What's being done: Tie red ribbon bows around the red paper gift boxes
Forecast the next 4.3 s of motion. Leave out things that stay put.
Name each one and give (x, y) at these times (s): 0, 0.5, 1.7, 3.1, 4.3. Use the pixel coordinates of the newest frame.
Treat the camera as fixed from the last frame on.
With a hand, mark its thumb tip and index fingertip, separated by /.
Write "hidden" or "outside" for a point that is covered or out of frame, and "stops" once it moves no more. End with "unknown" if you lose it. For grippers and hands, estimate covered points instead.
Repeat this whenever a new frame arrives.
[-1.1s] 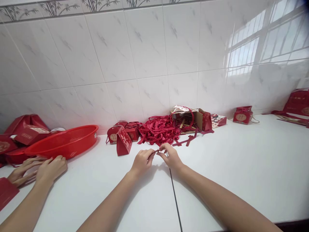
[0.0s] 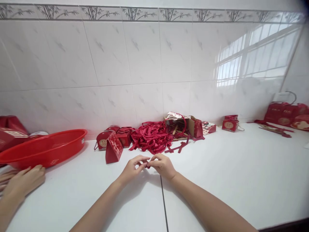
red patterned triangular gift box: (114, 148) (114, 148) (114, 148) (144, 156) (150, 166)
left hand: (147, 162)/(151, 159) (148, 161)/(148, 163) (148, 160)/(147, 162) (138, 159)/(139, 152) (148, 161)/(150, 158)
right hand: (149, 163)/(146, 165) (148, 164)/(146, 165) (149, 162)/(147, 162) (153, 160)/(152, 161) (159, 160)/(155, 160)

